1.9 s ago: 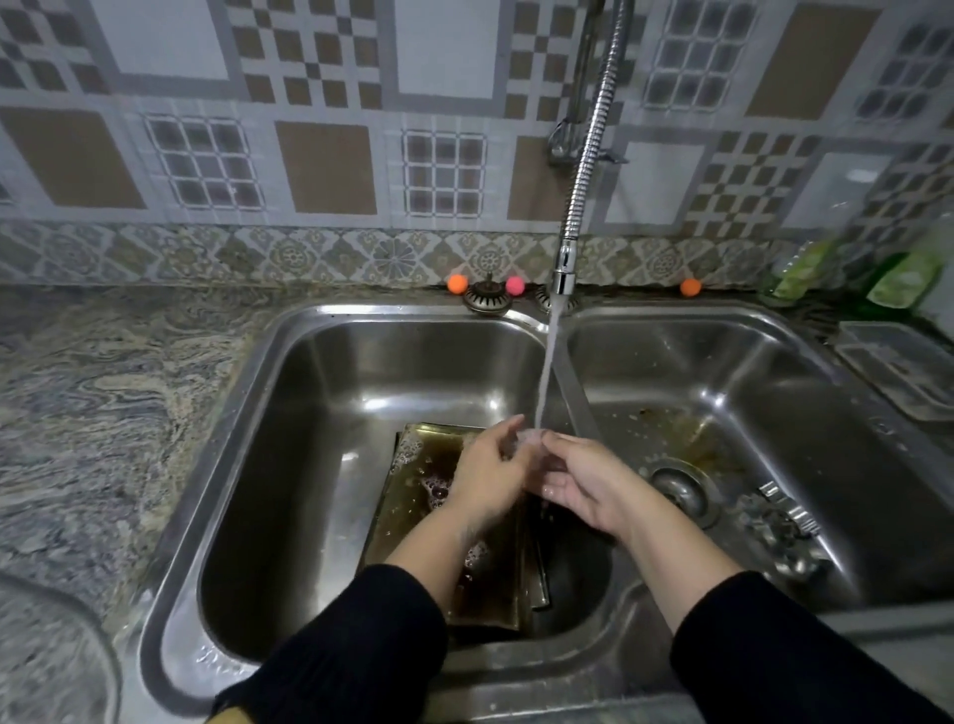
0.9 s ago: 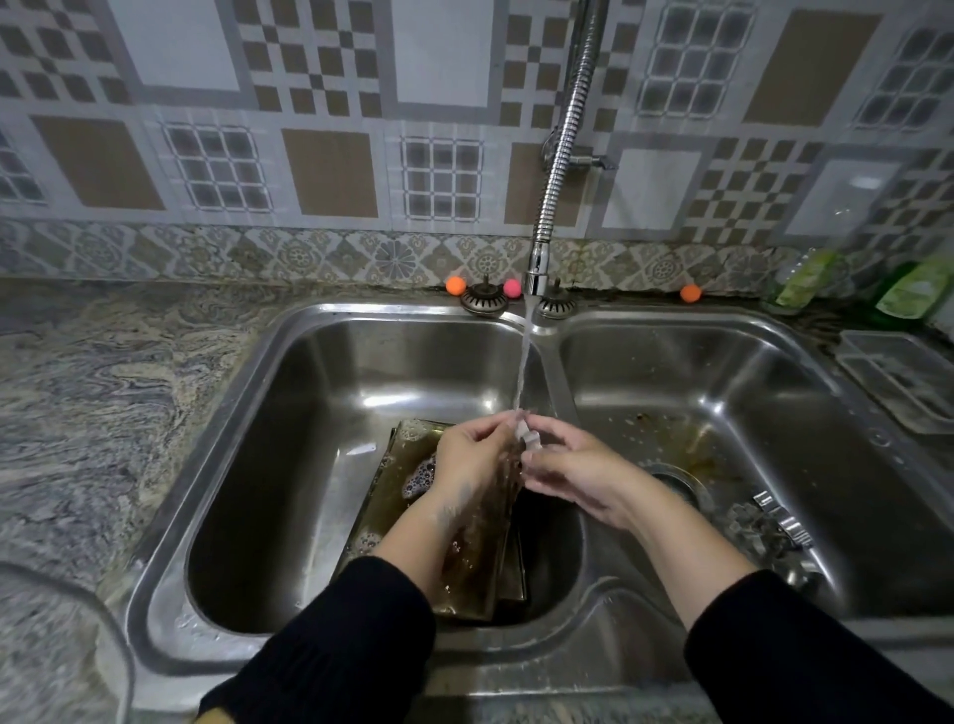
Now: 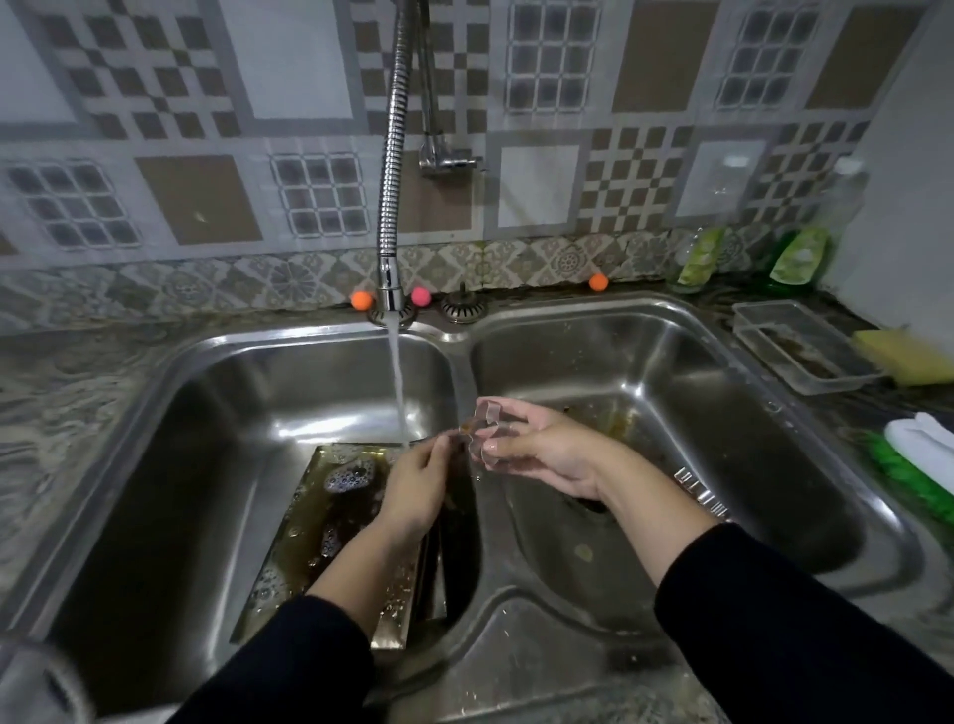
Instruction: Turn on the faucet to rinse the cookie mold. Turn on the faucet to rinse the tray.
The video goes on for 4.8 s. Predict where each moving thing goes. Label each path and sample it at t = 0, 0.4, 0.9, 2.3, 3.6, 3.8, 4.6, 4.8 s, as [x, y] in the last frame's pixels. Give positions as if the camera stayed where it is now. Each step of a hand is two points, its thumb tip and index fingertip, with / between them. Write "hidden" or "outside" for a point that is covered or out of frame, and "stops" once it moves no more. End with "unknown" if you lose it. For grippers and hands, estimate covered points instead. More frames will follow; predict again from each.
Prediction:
small metal cookie mold: [486, 430] [411, 455] [415, 464] [694, 488] hidden hidden hidden hidden
stained rectangular metal tray: [337, 534] [337, 534] [337, 534] [337, 534] [344, 543] [346, 543] [307, 511] [292, 502]
left hand: [447, 433]/[469, 432] [393, 457]/[413, 460] [403, 465]/[425, 460] [515, 462]/[481, 409] [319, 535]/[309, 498] [313, 517]/[288, 481] [231, 469]/[223, 428] [227, 467]/[217, 427]
right hand: [486, 455]/[472, 406] [409, 485]/[399, 441] [411, 480]/[408, 448] [707, 498]/[695, 479] [373, 541]/[398, 495] [386, 530]/[407, 495] [308, 434]/[317, 399] [307, 489]/[321, 441]

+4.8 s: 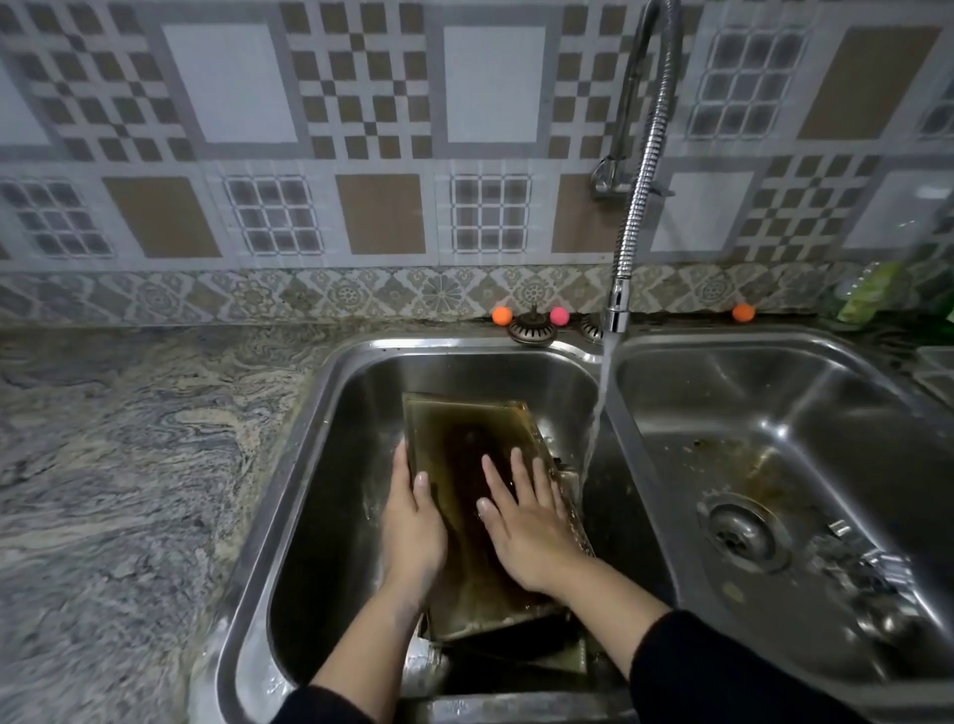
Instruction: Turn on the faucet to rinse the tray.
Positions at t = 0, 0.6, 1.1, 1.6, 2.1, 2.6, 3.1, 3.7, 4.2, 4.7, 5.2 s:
stained rectangular metal tray: [480, 511] [558, 465] [578, 512] [565, 448] [673, 366] [752, 397] [737, 507] [718, 518] stops
left hand: [418, 469]/[404, 429] [622, 464]/[613, 401] [558, 368]/[548, 331] [512, 448]/[488, 407] [642, 458]/[695, 392] [736, 411]/[704, 349] [724, 504]/[664, 440] [723, 508]/[671, 442] [577, 499]/[562, 463] [496, 571]/[467, 518] [550, 549]/[528, 513]
right hand: [481, 498]/[487, 452] [619, 349]/[659, 305] [635, 384]/[644, 337] [664, 342]/[687, 296] [779, 290]/[849, 250] [760, 416]/[776, 391] [770, 514]/[795, 481] [741, 529]/[744, 498] [603, 502]/[592, 474] [541, 562]/[564, 527] [553, 476]/[560, 456]

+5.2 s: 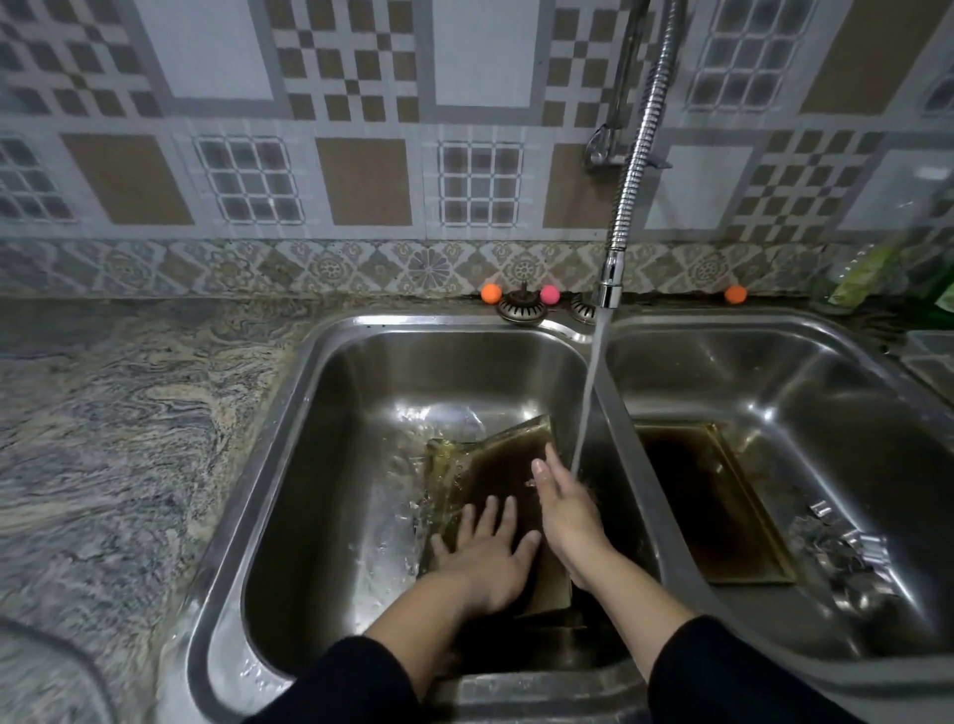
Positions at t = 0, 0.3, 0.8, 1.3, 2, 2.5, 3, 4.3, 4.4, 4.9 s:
stained rectangular metal tray: [504, 515] [544, 528] [537, 458] [536, 436] [560, 497] [596, 379] [713, 291] [706, 503] [705, 502] [716, 501]
left hand: [535, 530]/[514, 494] [562, 440]/[555, 407] [480, 438]/[438, 407] [496, 436]/[486, 378] [572, 362]/[567, 320] [556, 429]/[529, 384] [656, 382]/[704, 287] [701, 502]/[657, 432] [699, 500]/[656, 432] [675, 480]/[635, 432]
right hand: [539, 456]/[547, 437] [589, 432]/[573, 415] [580, 407]/[601, 374] [512, 364]/[557, 324] [608, 367]/[632, 315] [676, 293]/[734, 238] [751, 227]/[791, 190] [723, 514]/[753, 459] [723, 517]/[747, 465] [687, 457]/[673, 425]

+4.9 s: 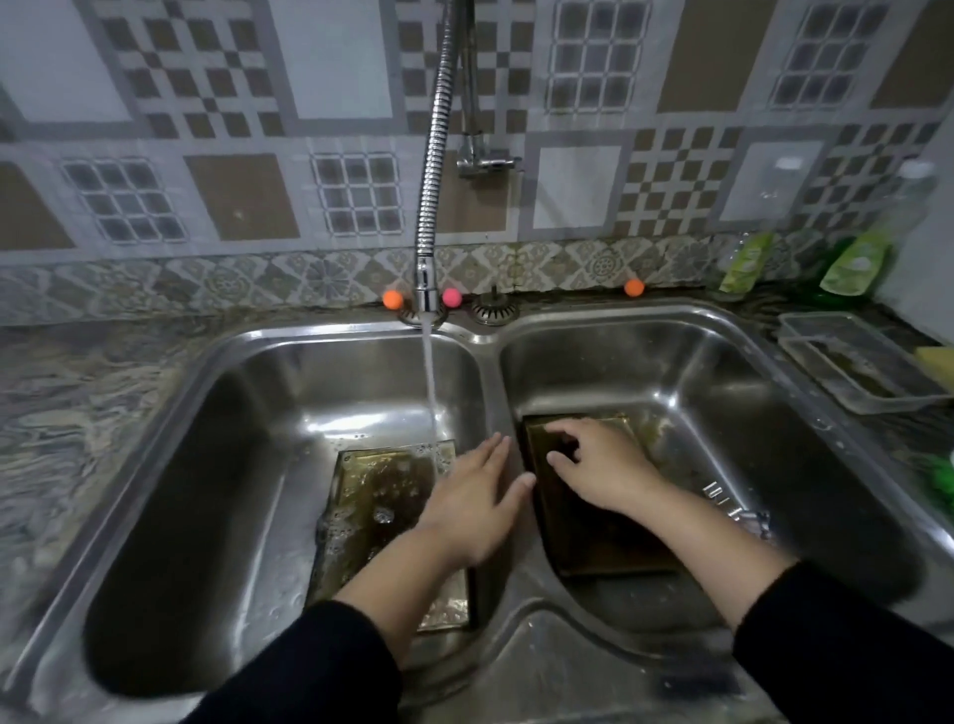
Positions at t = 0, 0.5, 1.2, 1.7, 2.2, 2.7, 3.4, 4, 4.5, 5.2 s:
stained rectangular metal tray: [388, 530] [390, 538] [382, 511] [423, 522] [381, 490] [372, 455] [411, 501] [435, 356] [573, 323] [638, 498]
left hand: [530, 473]/[505, 428] [369, 551]/[352, 513] [403, 519]/[394, 486] [423, 470]/[421, 445] [319, 469]/[297, 428] [371, 439]/[359, 373] [432, 348]/[424, 305] [441, 413]/[421, 355] [541, 376]/[528, 295] [552, 483]/[510, 427]
right hand: [546, 450]/[540, 419] [409, 541]/[446, 517] [414, 440]/[427, 434] [455, 430]/[456, 441] [419, 434]/[449, 415] [361, 334]/[401, 293] [456, 353]/[463, 296] [509, 260]/[529, 196] [592, 301]/[623, 263] [654, 506]/[681, 456]

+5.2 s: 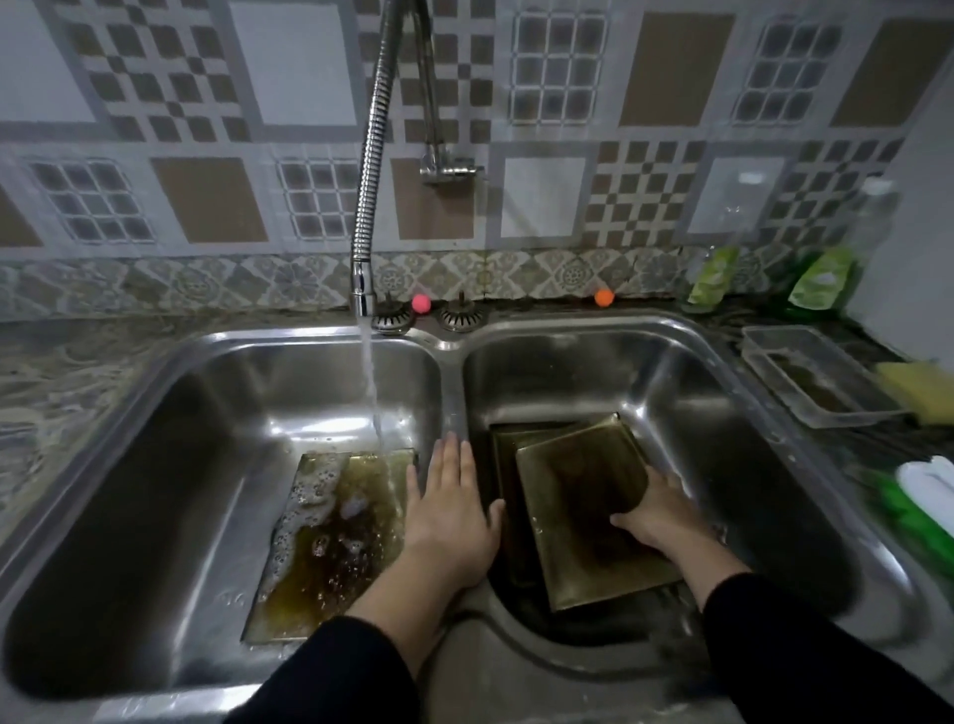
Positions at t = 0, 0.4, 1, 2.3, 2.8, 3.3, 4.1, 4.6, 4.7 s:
stained rectangular metal tray: [593, 508] [557, 495] [545, 502] stops
stained rectangular metal tray: [335, 540] [335, 540] [335, 540] [373, 550] [399, 516] [372, 454] [396, 449] [413, 437] [425, 396]
left hand: [499, 491]/[461, 433] [497, 485]/[463, 432] [383, 503]/[372, 469] [337, 548]/[336, 538] [377, 445]/[383, 422] [281, 449]/[276, 432] [401, 452]/[398, 393] [318, 374]/[302, 351] [337, 381]/[316, 354]
right hand: [607, 516]/[639, 467] [576, 517]/[606, 469] [374, 523]/[392, 466] [384, 477]/[408, 457] [385, 435]/[403, 416] [365, 421]/[405, 377] [414, 347]/[427, 302] [430, 315]/[441, 265] [448, 285]/[468, 235]

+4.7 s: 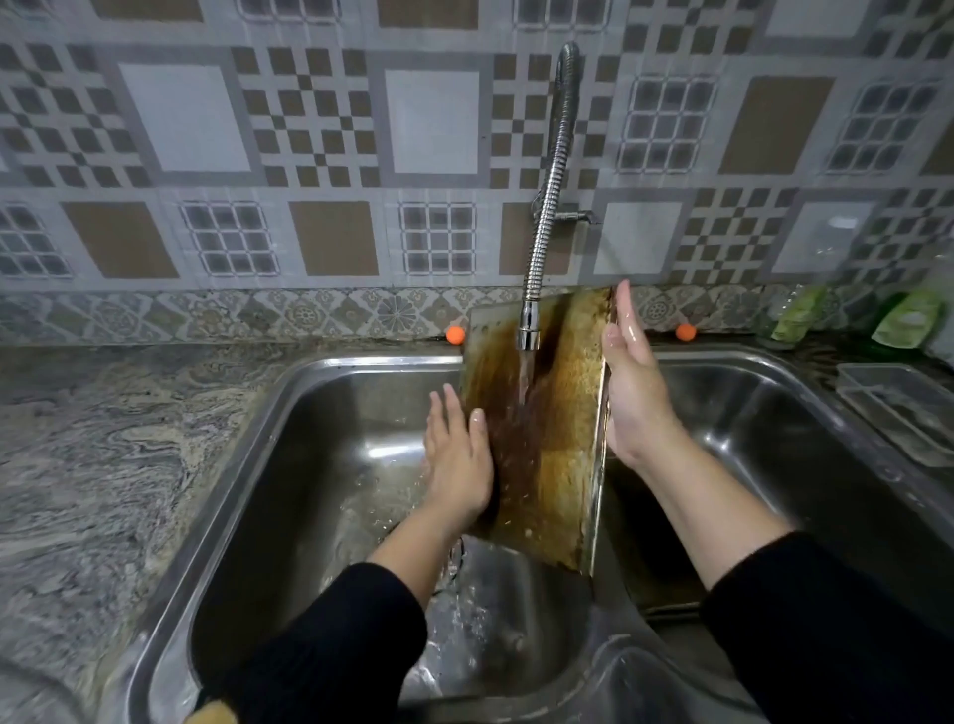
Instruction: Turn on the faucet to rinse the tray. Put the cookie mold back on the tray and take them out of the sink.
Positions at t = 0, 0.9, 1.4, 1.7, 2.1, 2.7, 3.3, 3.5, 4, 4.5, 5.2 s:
stained rectangular metal tray: [534, 425] [680, 429] [673, 528] [646, 526] [638, 502] stops
chrome faucet handle: [587, 218] [587, 218] [587, 218] [587, 218] [587, 218] [587, 218] [587, 196] [587, 193] [594, 196] [594, 196] hidden
left hand: [477, 409]/[448, 383] [674, 444]/[646, 391] [609, 513]/[570, 459] [607, 511]/[569, 456] [636, 484]/[616, 424] [572, 268]/[559, 200] [555, 280]/[552, 217] [551, 282]/[549, 220] [626, 430]/[608, 377] [802, 606]/[795, 563] [806, 581]/[771, 532]
right hand: [605, 323]/[622, 278] [717, 445]/[731, 411] [718, 533]/[733, 479] [692, 538]/[708, 499] [678, 508]/[684, 462] [613, 244]/[606, 214] [587, 168]/[581, 170] [588, 194]/[588, 174] [657, 415]/[652, 399] [874, 588]/[855, 544] [831, 596]/[811, 576]

